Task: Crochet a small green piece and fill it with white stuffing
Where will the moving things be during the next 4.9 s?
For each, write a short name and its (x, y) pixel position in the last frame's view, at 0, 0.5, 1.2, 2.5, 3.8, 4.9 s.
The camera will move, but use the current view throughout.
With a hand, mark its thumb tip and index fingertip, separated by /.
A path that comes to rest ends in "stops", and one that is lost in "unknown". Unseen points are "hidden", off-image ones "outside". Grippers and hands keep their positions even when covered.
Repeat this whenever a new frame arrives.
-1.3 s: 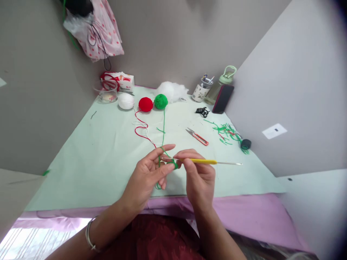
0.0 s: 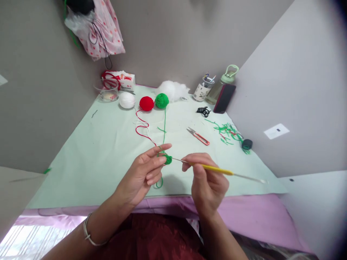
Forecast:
yellow-handled crochet hook: (215, 169) (197, 179) (206, 155) (202, 166) (202, 191) (204, 158)
small green crochet piece: (168, 160) (171, 163) (167, 163) (175, 167) (170, 163) (172, 164)
left hand: (172, 159)/(172, 148) (173, 157)/(175, 149) (171, 160)/(175, 149) (179, 167)/(174, 144) (176, 165)/(171, 147) (174, 161)/(174, 147)
right hand: (194, 163)/(184, 160) (181, 166)/(174, 160) (195, 154)/(187, 157) (181, 165)/(179, 162) (177, 173)/(168, 169) (187, 155)/(179, 157)

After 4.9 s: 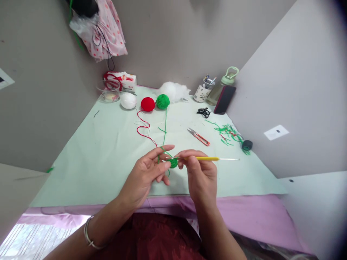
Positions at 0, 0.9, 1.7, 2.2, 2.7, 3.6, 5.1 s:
yellow-handled crochet hook: (205, 158) (208, 160) (204, 162) (200, 155) (206, 156) (208, 164) (205, 137)
small green crochet piece: (173, 163) (171, 163) (172, 163) (170, 167) (171, 165) (166, 163) (181, 151)
left hand: (175, 161)/(175, 147) (174, 161)/(173, 147) (174, 161)/(174, 145) (172, 163)/(176, 150) (172, 162)/(172, 150) (173, 162)/(170, 147) (170, 150)/(161, 147)
right hand: (188, 155)/(180, 157) (191, 156)/(180, 159) (187, 157)/(180, 157) (192, 153)/(183, 158) (195, 154)/(183, 160) (190, 158)/(180, 160) (196, 137)/(186, 142)

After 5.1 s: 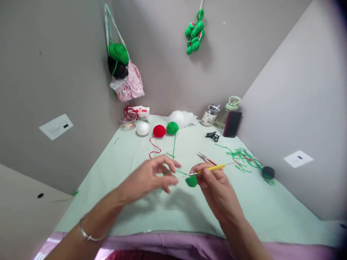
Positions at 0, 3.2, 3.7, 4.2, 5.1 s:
small green crochet piece: (191, 181) (205, 177) (202, 179) (200, 179) (206, 175)
small beige snack piece: (127, 126) (148, 125) hidden hidden hidden
left hand: (181, 180)/(173, 176) (143, 123)/(145, 120) unknown
right hand: (204, 168)/(196, 172) (206, 163)/(201, 173) (204, 164)/(200, 173) (201, 162)/(197, 172) (210, 160)/(204, 166)

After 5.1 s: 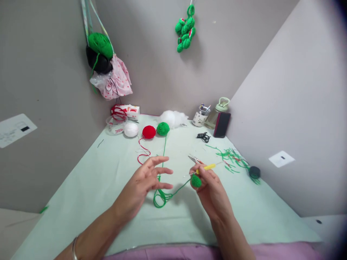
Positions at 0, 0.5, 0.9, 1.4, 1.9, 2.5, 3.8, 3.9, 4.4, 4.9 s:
yellow-handled crochet hook: (207, 168) (225, 189) (216, 193) (215, 188) (214, 227) (210, 213) (199, 238) (192, 233) (190, 228) (207, 190)
small green crochet piece: (196, 181) (200, 197) (184, 194) (174, 194) (171, 192) (174, 190) (171, 192) (173, 191) (169, 190) (175, 193)
left hand: (165, 172)/(168, 162) (175, 174)/(187, 181) (185, 192)/(182, 167) (174, 191)/(176, 173) (177, 192)/(172, 171) (178, 188)/(175, 170) (178, 193)/(175, 174) (177, 191)/(175, 174) (177, 189)/(176, 175) (176, 191)/(178, 178)
right hand: (199, 165)/(193, 171) (212, 184)/(203, 189) (197, 186)/(189, 184) (204, 186)/(191, 190) (185, 205)/(176, 198) (185, 197)/(176, 192) (182, 207)/(172, 198) (184, 202)/(174, 196) (182, 199)/(173, 193) (193, 185)/(183, 187)

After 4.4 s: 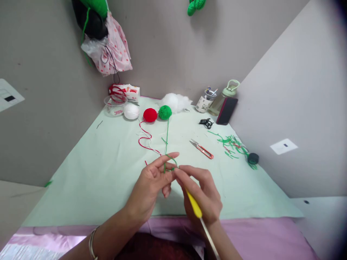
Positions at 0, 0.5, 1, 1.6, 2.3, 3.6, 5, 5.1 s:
yellow-handled crochet hook: (194, 204) (212, 170) (216, 197) (213, 178) (204, 196) (214, 194) (210, 201) (191, 205)
right hand: (185, 179)/(177, 172) (198, 166)/(187, 167) (190, 183)/(181, 175) (194, 171)/(185, 171) (186, 178)/(179, 173) (194, 180)/(185, 174) (186, 184)/(178, 176) (180, 185)/(173, 176)

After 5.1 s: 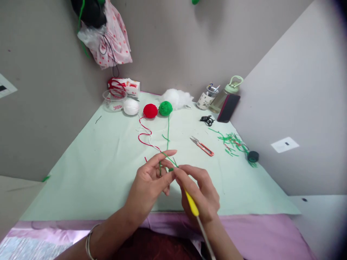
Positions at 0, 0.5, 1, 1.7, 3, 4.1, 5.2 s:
yellow-handled crochet hook: (191, 202) (206, 191) (211, 171) (211, 167) (224, 179) (223, 187) (210, 174)
left hand: (180, 169)/(176, 153) (183, 169)/(179, 154) (181, 170)/(181, 158) (179, 167)/(180, 157) (180, 167)/(178, 157) (181, 171)/(170, 144) (182, 170)/(180, 155)
right hand: (181, 182)/(174, 173) (185, 176)/(179, 170) (194, 166)/(186, 165) (199, 164)/(190, 164) (205, 173)/(196, 171) (197, 179)/(188, 172) (195, 169)/(188, 168)

